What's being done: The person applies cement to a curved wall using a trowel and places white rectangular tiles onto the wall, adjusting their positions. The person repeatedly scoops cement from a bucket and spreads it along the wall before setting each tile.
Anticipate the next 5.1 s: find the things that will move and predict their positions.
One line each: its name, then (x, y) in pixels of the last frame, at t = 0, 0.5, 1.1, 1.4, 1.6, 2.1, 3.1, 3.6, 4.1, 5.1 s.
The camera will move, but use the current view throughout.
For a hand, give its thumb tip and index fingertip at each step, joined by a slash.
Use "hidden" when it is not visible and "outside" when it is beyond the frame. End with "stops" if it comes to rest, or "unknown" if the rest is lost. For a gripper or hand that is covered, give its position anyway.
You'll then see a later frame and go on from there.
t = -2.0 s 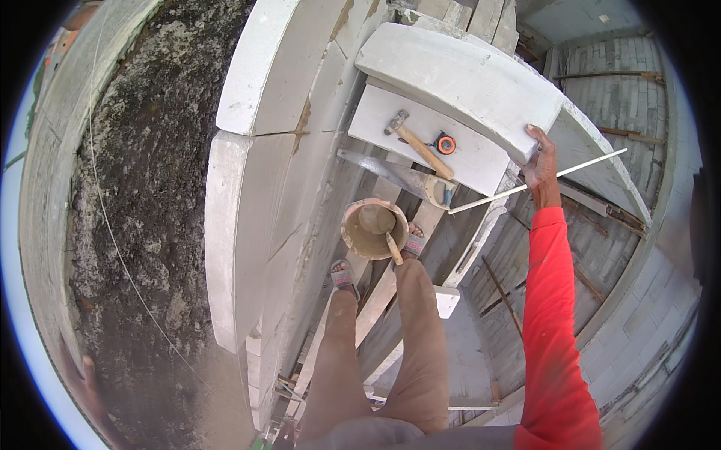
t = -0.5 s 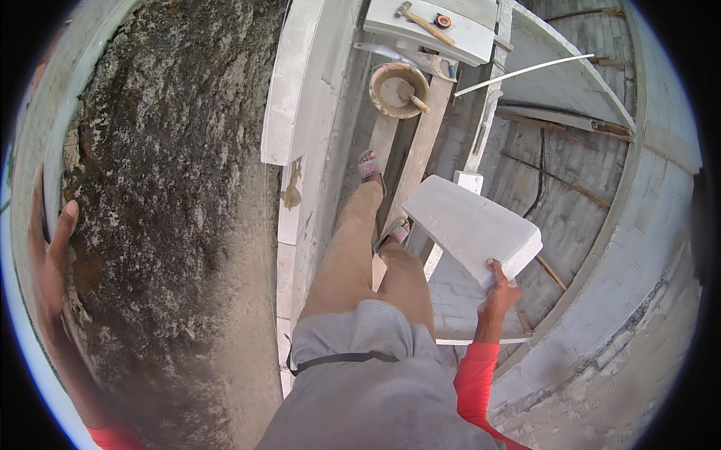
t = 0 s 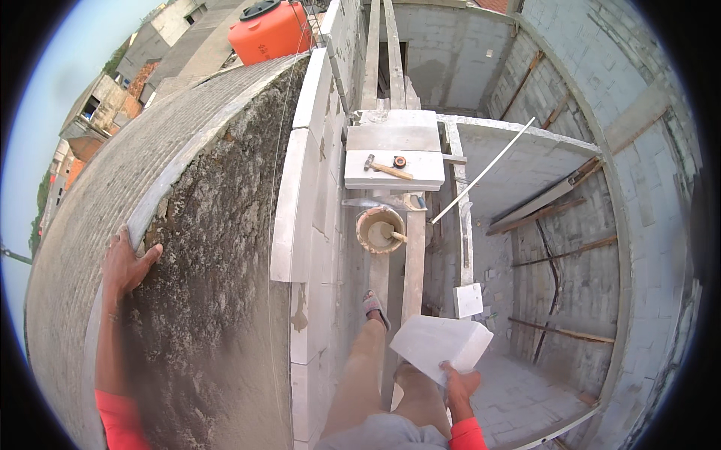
white rectangular concrete block: (440, 346) (403, 351) (394, 338) (401, 332) (403, 333) (404, 325) stops
orange cement bucket: (381, 231) (381, 231) (381, 231) (381, 231) (381, 231) (381, 231) (405, 320) (412, 401) (412, 427) (347, 447)
wooden-handled trowel: (393, 234) (393, 234) (393, 234) (393, 234) (393, 234) (393, 234) (425, 319) (432, 400) (434, 426) (362, 442)
left hand: (155, 249)/(118, 225) (141, 234)/(127, 220) unknown
right hand: (443, 363)/(454, 361) (407, 363)/(415, 362) (435, 340)/(434, 341) (459, 326)/(457, 331) (462, 326)/(460, 332) (406, 276)/(412, 276) (431, 341)/(430, 332) (433, 421)/(433, 414) (430, 444)/(430, 440) (385, 445)/(394, 438)

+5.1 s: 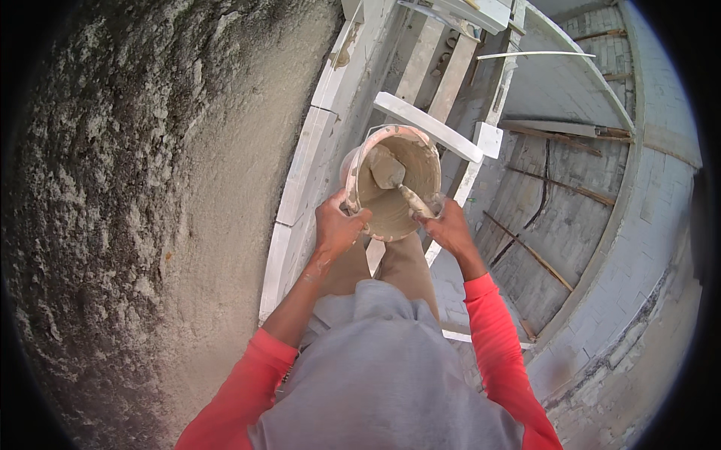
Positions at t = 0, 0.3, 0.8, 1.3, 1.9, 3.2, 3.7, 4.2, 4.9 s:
orange cement bucket: (391, 182) (361, 191) (356, 181) (351, 158) (332, 195) (340, 189) (345, 178) (333, 191) (330, 200)
wooden-handled trowel: (403, 188) (419, 182) (391, 206) (372, 161) (320, 126) (363, 181) (373, 200) (337, 138) (308, 158)
left hand: (367, 212)/(361, 199) (372, 215)/(363, 201) (359, 212)/(354, 203) (349, 193)/(345, 186) (333, 230)/(329, 224) (340, 222)/(335, 220) (353, 211)/(348, 208) (342, 225)/(338, 220) (341, 232)/(337, 226)
right hand: (417, 214)/(426, 210) (433, 207)/(434, 189) (416, 227)/(427, 219) (386, 183)/(395, 185) (326, 124)/(322, 127) (387, 192)/(390, 192) (392, 209)/(395, 202) (370, 135)/(366, 127) (325, 162)/(320, 159)

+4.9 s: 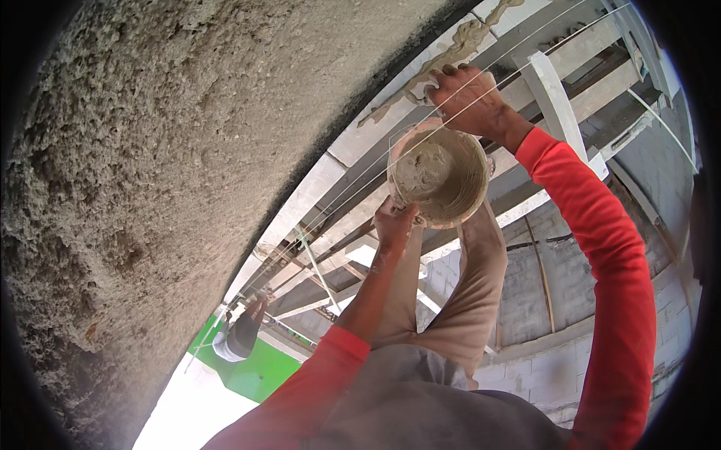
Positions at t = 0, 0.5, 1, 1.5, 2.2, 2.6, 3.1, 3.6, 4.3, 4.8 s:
white rectangular concrete block: (555, 107) (555, 107) (555, 107) (555, 107) (555, 107) (555, 107) (555, 107) (565, 122) (628, 215) (648, 139)
orange cement bucket: (437, 175) (471, 172) (488, 149) (474, 167) (470, 175) (486, 165) (503, 140) (511, 144) (518, 148) (518, 148)
wooden-handled trowel: (434, 90) (499, 155) (509, 178) hidden hidden (619, 13) (499, 155) (508, 156) (514, 157) (514, 157)
left hand: (414, 206)/(411, 192) (448, 203)/(441, 188) (452, 183)/(444, 165) (440, 198)/(435, 181) (437, 203)/(432, 186) (451, 187)/(448, 173) (473, 144)/(471, 136) (485, 141)/(482, 133) (558, 222)/(549, 191) (556, 442)/(622, 217)
right hand: (449, 105)/(442, 95) (518, 188)/(519, 187) (527, 214)/(535, 217) unknown

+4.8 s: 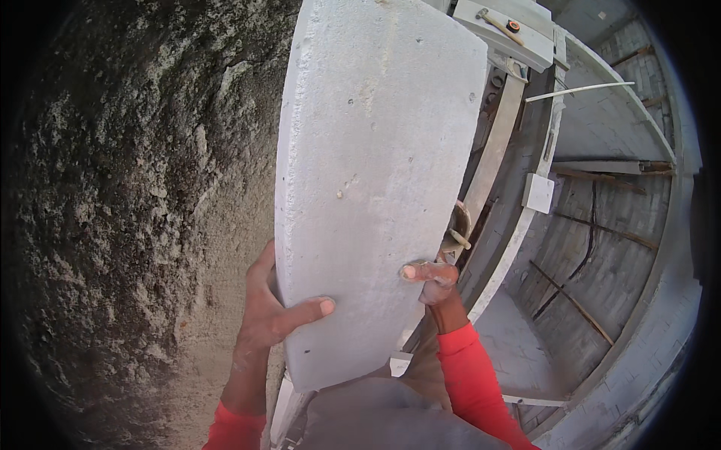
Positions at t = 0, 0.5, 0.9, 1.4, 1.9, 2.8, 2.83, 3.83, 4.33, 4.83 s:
white rectangular concrete block: (372, 186) (272, 198) (301, 177) (332, 184) (344, 180) (361, 138) (360, 139) (357, 132) (353, 134) (351, 139)
left hand: (334, 303)/(311, 232) (257, 266)/(223, 231) (301, 219)/(262, 192) (336, 209)/(298, 190) (354, 203)/(319, 188) (373, 152)/(336, 140) stops
right hand: (407, 272)/(407, 223) (490, 321)/(489, 316) (476, 408)/(474, 412) (462, 425)/(460, 425) (456, 431)/(452, 432) (456, 437)/(452, 439) (456, 437)/(453, 438) (481, 385)/(478, 388) (415, 136)/(407, 142) (393, 129)/(390, 139)

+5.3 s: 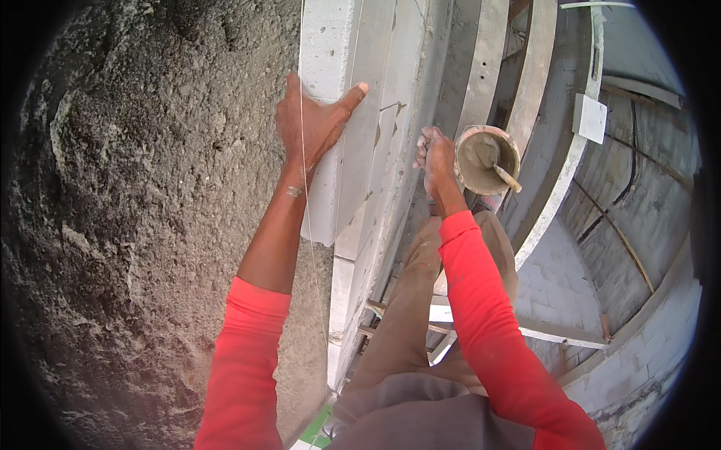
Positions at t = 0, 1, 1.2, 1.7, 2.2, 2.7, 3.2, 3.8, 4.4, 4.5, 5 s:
white rectangular concrete block: (336, 79) (330, 85) (337, 79) (325, 114) (327, 121) (354, 83) stops
orange cement bucket: (487, 160) (487, 160) (487, 160) (487, 160) (487, 160) (487, 160) (486, 157) (486, 198) (501, 308) (510, 324) (418, 310)
wooden-handled trowel: (497, 169) (497, 169) (497, 169) (497, 169) (497, 169) (497, 169) (492, 167) (506, 203) (509, 282) (529, 260) (415, 321)
left hand: (366, 91)/(314, 86) (345, 132)/(319, 104) (346, 134)/(318, 108) (346, 130)/(321, 104) (347, 128)/(324, 105) (289, 316)/(316, 300) (466, 168)/(455, 168) (464, 222)/(455, 208) (442, 300)/(444, 262) (438, 307)/(444, 269) (328, 283)/(331, 274)
right hand: (429, 130)/(422, 140) (298, 77)/(304, 55) (265, 32)/(281, 24) outside (434, 91)/(445, 100) (520, 262)/(527, 254) (500, 181)/(507, 181) (506, 225)/(516, 214) (528, 306)/(531, 298) (532, 300)/(537, 293) (407, 356)/(417, 347)

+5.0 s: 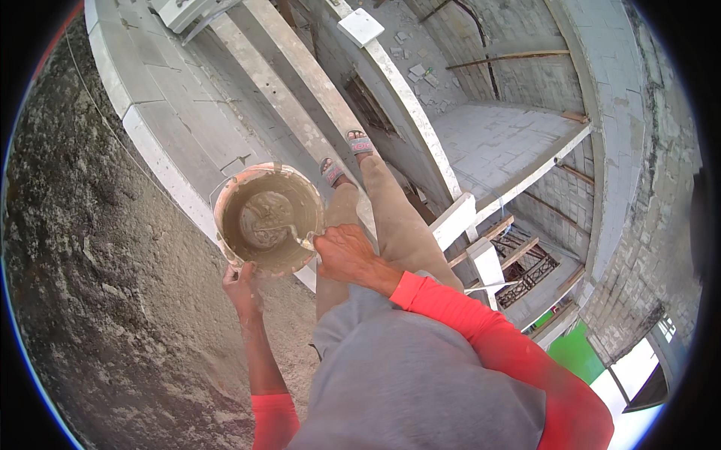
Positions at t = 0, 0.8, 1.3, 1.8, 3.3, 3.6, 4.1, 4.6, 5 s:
orange cement bucket: (268, 219) (279, 236) (334, 199) (438, 200) (430, 342) (444, 314) (490, 261) (470, 271) (435, 300)
wooden-handled trowel: (292, 232) (378, 280) (449, 276) (493, 282) (417, 363) (339, 351) (271, 265) (253, 245) (280, 280)
left hand: (250, 262)/(248, 257) (255, 281)/(253, 268) (331, 257)/(318, 237) (451, 227)/(455, 216) (452, 338)/(452, 337) (468, 312)/(467, 310) (513, 264)/(512, 258) (495, 275)/(492, 269) (458, 303)/(458, 302)
right hand: (329, 261)/(327, 250) (383, 291)/(384, 275) (428, 299)/(433, 283) (455, 274)/(466, 264) (400, 360)/(393, 356) (331, 352)/(325, 349) (262, 254)/(248, 255) (241, 233)/(232, 234) (269, 268)/(258, 268)

